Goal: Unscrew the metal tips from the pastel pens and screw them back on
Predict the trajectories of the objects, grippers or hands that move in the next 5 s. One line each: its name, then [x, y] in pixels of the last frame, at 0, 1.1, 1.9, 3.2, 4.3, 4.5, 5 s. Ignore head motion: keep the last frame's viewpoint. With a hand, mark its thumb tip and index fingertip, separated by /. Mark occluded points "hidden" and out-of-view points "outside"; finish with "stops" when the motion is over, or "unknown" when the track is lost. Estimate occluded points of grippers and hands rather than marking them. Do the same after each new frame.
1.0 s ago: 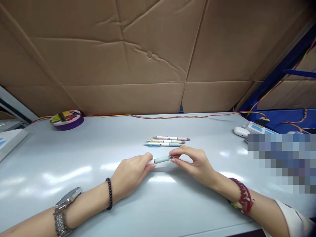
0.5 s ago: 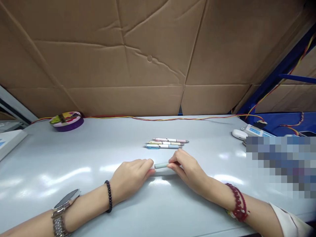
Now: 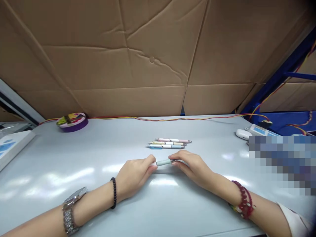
green pastel pen: [154, 164] [157, 170] [156, 170] [171, 141] [167, 142] [162, 145] [150, 140]
blue pastel pen: [166, 146] [166, 146] [166, 146] [166, 146] [166, 146] [162, 148] [149, 144]
yellow pastel pen: [168, 143] [168, 143] [168, 143] [168, 143] [168, 143] [162, 142] [151, 138]
pink pastel pen: [173, 140] [173, 140] [173, 140] [173, 140] [173, 140] [166, 138] [153, 136]
metal pen tip: [173, 161] [174, 170] [175, 169] hidden hidden hidden hidden
left hand: [154, 164]/[152, 169] [155, 170]/[153, 175] [155, 170]/[153, 174] [156, 175]/[154, 187] [146, 149]/[149, 144] [150, 149]/[151, 135] [147, 149]/[149, 134]
right hand: [175, 161]/[170, 161] [171, 172]/[174, 170] [176, 170]/[178, 173] [186, 140]/[183, 139] [176, 140]/[176, 127] [171, 141]/[171, 132] [155, 146]/[155, 139]

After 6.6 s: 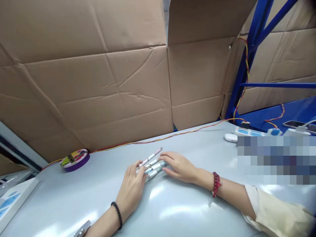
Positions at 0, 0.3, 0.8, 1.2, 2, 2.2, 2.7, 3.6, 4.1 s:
green pastel pen: [151, 169] [154, 179] [152, 171] [151, 168] stops
blue pastel pen: [151, 174] [168, 184] [161, 180] [161, 192] [159, 189] [160, 188] [159, 189] [154, 184] [152, 180]
metal pen tip: hidden hidden hidden hidden [175, 178] [175, 179] [173, 178] [169, 177] [168, 176]
left hand: [145, 174]/[148, 171] [159, 199]/[161, 188] [157, 183]/[158, 172] [163, 194]/[164, 199] [160, 187]/[161, 195] [160, 186]/[161, 198] [162, 187]/[160, 198] [155, 184]/[159, 181] [153, 181]/[157, 183]
right hand: [164, 168]/[159, 160] [171, 160]/[177, 171] [168, 163]/[169, 164] [166, 176]/[164, 174] [169, 168]/[182, 176] [169, 170]/[182, 177] [169, 177]/[179, 183] [168, 179]/[171, 180] [168, 176]/[171, 182]

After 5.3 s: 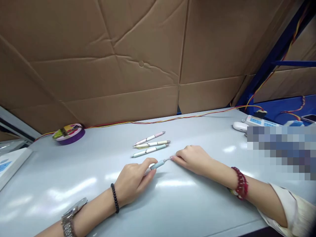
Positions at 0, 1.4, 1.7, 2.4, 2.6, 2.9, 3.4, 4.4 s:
green pastel pen: [150, 150] [150, 150] [150, 151] [138, 155] [137, 153] [163, 174] [160, 173] [156, 170]
blue pastel pen: [149, 170] [145, 166] [145, 166] [145, 166] [148, 161] [143, 161] stops
metal pen tip: [167, 145] [167, 145] [167, 144] [155, 136] [138, 127] [189, 163] [182, 162] [173, 156]
left hand: [152, 169]/[156, 165] [145, 154]/[149, 147] [144, 152]/[142, 155] [132, 158]/[138, 164] [136, 160]/[142, 166] [156, 180]/[158, 183] [159, 177]/[156, 182] [157, 166]/[156, 180]
right hand: [173, 156]/[184, 164] [176, 151]/[167, 149] [175, 155]/[167, 156] [164, 166]/[161, 167] [166, 158]/[164, 160] [179, 151]/[176, 164] [177, 155]/[192, 167] [173, 157]/[169, 158]

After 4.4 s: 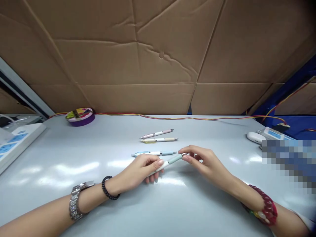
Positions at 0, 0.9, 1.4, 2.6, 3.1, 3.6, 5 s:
green pastel pen: [164, 165] [164, 164] [164, 165] [160, 195] [155, 156] [151, 154] [151, 154]
yellow pastel pen: [159, 140] [159, 140] [159, 140] [159, 140] [159, 140] [167, 132] [165, 176]
metal pen tip: [176, 139] [176, 139] [176, 139] [176, 139] [176, 139] hidden [182, 169]
left hand: [166, 161]/[162, 175] [165, 158]/[162, 175] [163, 162]/[168, 164] [157, 197]/[177, 191] [156, 156]/[157, 156] [170, 180]/[171, 188] [173, 174]/[174, 182]
right hand: [184, 155]/[178, 156] [185, 156]/[180, 155] [187, 154]/[183, 154] [189, 154]/[185, 156] [187, 141]/[181, 137] [189, 129]/[187, 137] [183, 169]/[184, 173]

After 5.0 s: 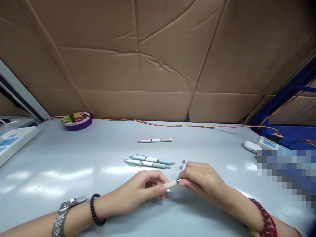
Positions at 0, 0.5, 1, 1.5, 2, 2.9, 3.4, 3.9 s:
yellow pastel pen: [161, 188] [156, 188] [151, 170] [146, 170] stops
pink pastel pen: [155, 140] [155, 140] [155, 140] [155, 140] [170, 145] [153, 201] [154, 195] [151, 198]
metal pen tip: [179, 180] [183, 175] [186, 166] [189, 160] stops
metal pen tip: [171, 140] [171, 140] [171, 140] [171, 140] [171, 155] [170, 190] [171, 190] [171, 193]
left hand: [170, 187]/[170, 195] [166, 186]/[174, 182] [154, 173]/[161, 173] [154, 172]/[161, 174] [161, 207]/[161, 206] [168, 200]/[155, 201] [168, 192]/[159, 211] [167, 197]/[151, 203]
right hand: [180, 181]/[181, 185] [185, 176]/[181, 176] [186, 155]/[197, 168] [181, 134]/[177, 133] [190, 125]/[185, 138] [169, 186]/[178, 199] [171, 194]/[167, 193] [170, 199]/[167, 196]

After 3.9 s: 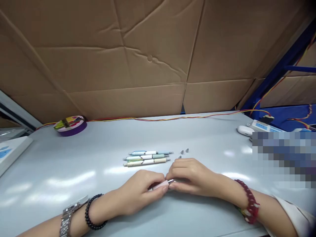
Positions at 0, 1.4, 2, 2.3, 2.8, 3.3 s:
metal pen tip: [171, 182] [171, 178] [169, 181] [172, 178] [174, 173] [183, 156]
left hand: [168, 186]/[153, 194] [168, 178]/[165, 196] [168, 183]/[164, 200] [168, 180]/[164, 198] [167, 177]/[169, 177] [167, 181]/[168, 182]
right hand: [171, 187]/[168, 185] [173, 182]/[169, 179] [172, 181]/[179, 187] [173, 180]/[173, 181] [173, 173]/[179, 180] [180, 151]/[194, 164]

